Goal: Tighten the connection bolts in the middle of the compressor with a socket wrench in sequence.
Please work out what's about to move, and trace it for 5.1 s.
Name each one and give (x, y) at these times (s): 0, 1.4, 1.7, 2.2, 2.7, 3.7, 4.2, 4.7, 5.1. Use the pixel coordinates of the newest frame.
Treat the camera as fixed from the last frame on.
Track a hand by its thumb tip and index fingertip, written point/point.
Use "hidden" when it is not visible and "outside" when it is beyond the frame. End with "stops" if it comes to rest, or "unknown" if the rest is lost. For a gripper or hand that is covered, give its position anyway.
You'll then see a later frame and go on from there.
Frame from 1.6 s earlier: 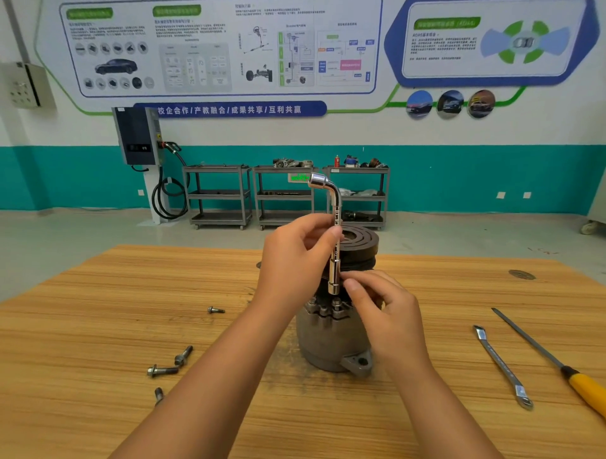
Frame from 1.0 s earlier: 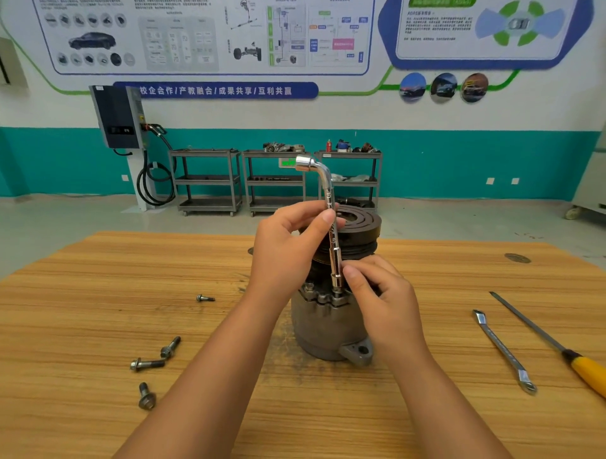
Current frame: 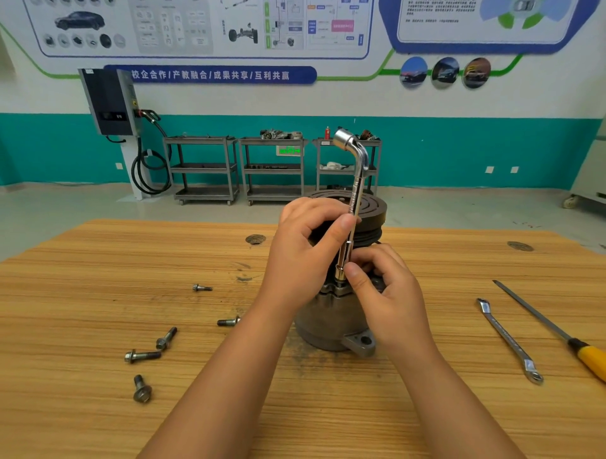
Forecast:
left hand: (350, 215)/(358, 214) (346, 209)/(362, 197) (345, 210)/(360, 198) (360, 224)/(354, 212) (343, 216)/(347, 213) (344, 218)/(353, 204) (356, 219)/(358, 195) (340, 218)/(351, 201) (353, 214)/(359, 195)
right hand: (342, 265)/(342, 261) (344, 253)/(332, 253) (335, 263)/(330, 260) (333, 267)/(336, 265) (340, 260)/(329, 256) (341, 262)/(327, 260) (334, 265)/(338, 265) (335, 263)/(332, 265) (330, 267)/(343, 271)

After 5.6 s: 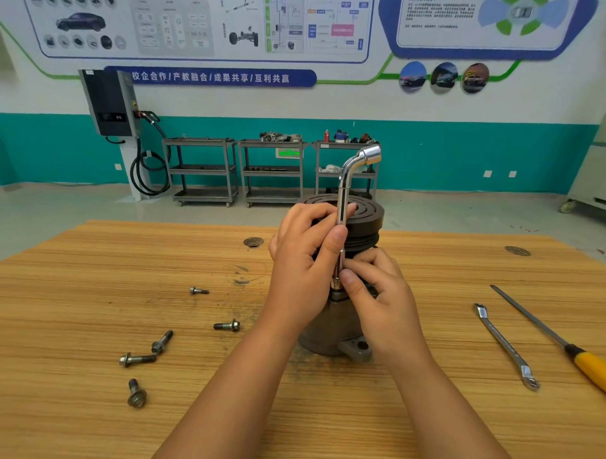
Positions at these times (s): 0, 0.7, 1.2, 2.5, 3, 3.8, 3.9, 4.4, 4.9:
left hand: (340, 217)/(352, 197) (340, 221)/(355, 207) (340, 222)/(353, 206) (358, 228)/(357, 200) (342, 225)/(355, 205) (344, 223)/(354, 201) (343, 224)/(356, 202) (341, 222)/(355, 206) (338, 224)/(354, 201)
right hand: (336, 270)/(324, 265) (325, 273)/(339, 276) (335, 265)/(324, 269) (330, 272)/(339, 277) (339, 269)/(325, 268) (340, 265)/(331, 268) (346, 268)/(324, 262) (332, 275)/(334, 271) (339, 270)/(330, 260)

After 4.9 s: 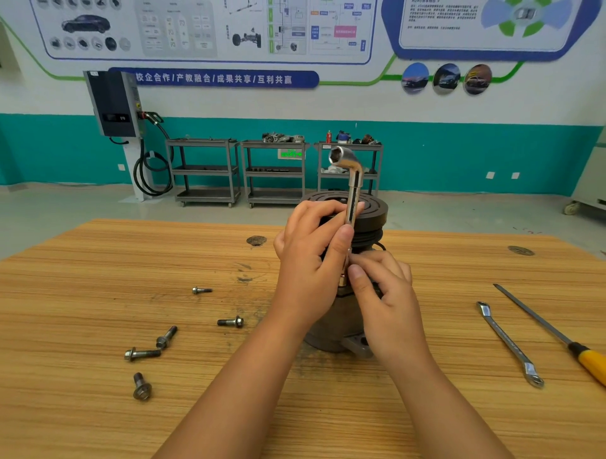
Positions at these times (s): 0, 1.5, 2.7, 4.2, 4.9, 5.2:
left hand: (342, 219)/(358, 197) (360, 227)/(362, 202) (350, 221)/(361, 195) (346, 227)/(351, 210) (352, 229)/(353, 228) (347, 228)/(352, 227)
right hand: (343, 265)/(335, 255) (337, 270)/(338, 268) (334, 269)/(341, 272) (339, 263)/(335, 266) (333, 266)/(336, 266) (338, 265)/(335, 259)

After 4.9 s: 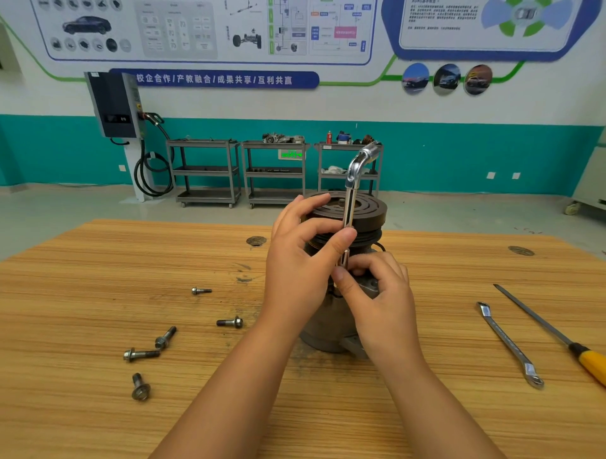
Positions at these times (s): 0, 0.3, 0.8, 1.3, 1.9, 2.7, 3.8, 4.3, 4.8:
L-shaped chrome socket wrench: (348, 213) (349, 214) (346, 214) (347, 216) (349, 218) (349, 218) (402, 206) (436, 273) (429, 288)
left hand: (350, 229)/(351, 228) (346, 228)/(351, 227) (358, 224)/(347, 215) (373, 180)/(361, 157) (368, 146)/(381, 150) (359, 149)/(386, 159) (388, 148)/(410, 200) (347, 258)/(332, 204) (357, 295)/(302, 232)
right hand: (332, 267)/(334, 267) (337, 266)/(333, 259) (335, 266)/(332, 264) (334, 267)/(335, 266) (335, 267)/(334, 264) (331, 274)/(329, 261) (401, 250)/(397, 250) (452, 308)/(444, 324) (449, 318)/(439, 332)

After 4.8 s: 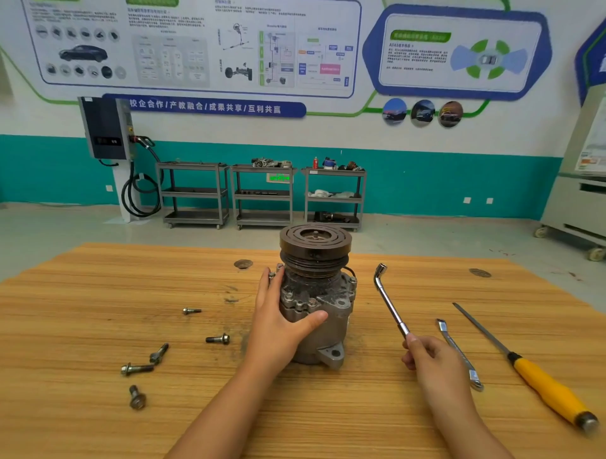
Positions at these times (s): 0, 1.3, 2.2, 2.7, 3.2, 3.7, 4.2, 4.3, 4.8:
L-shaped chrome socket wrench: (390, 306) (381, 255) (355, 252) (370, 249) (372, 247) (370, 246) (373, 246) (373, 246) (365, 246)
small silver bolt: (191, 311) (191, 311) (191, 311) (191, 311) (191, 311) (216, 300) (315, 286) (321, 290) (326, 291)
left hand: (328, 311)/(283, 258) (300, 312)/(271, 253) (293, 302)/(285, 253) (287, 306)/(286, 264) (188, 297)/(191, 283) (209, 299)/(213, 297) (309, 286)/(316, 281) (315, 286)/(321, 279) (321, 281)/(327, 274)
right hand: (407, 332)/(398, 344) (372, 285)/(361, 286) (360, 286)/(351, 292) (371, 287)/(362, 284) (372, 286)/(363, 284) (371, 284)/(363, 282) (371, 283)/(365, 280) (372, 283)/(365, 280) (366, 285)/(361, 280)

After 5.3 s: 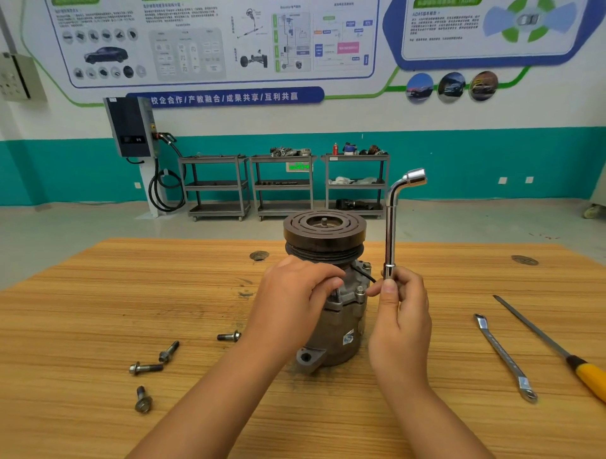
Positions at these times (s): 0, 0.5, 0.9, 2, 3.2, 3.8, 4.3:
L-shaped chrome socket wrench: (391, 230) (392, 230) (362, 219) (342, 224) stops
small silver bolt: (338, 291) (333, 293) (324, 290) hidden hidden hidden hidden
left hand: (336, 278)/(342, 271) (337, 294)/(343, 276) (340, 300)/(335, 268) (340, 287)/(339, 273) (340, 208)/(361, 216) (344, 212)/(357, 220) (340, 208)/(361, 216)
right hand: (387, 281)/(379, 274) (360, 268)/(349, 262) (346, 259)/(337, 255) (331, 269)/(332, 267) (333, 283)/(334, 278) (332, 282)/(332, 282) (332, 285)/(336, 286)

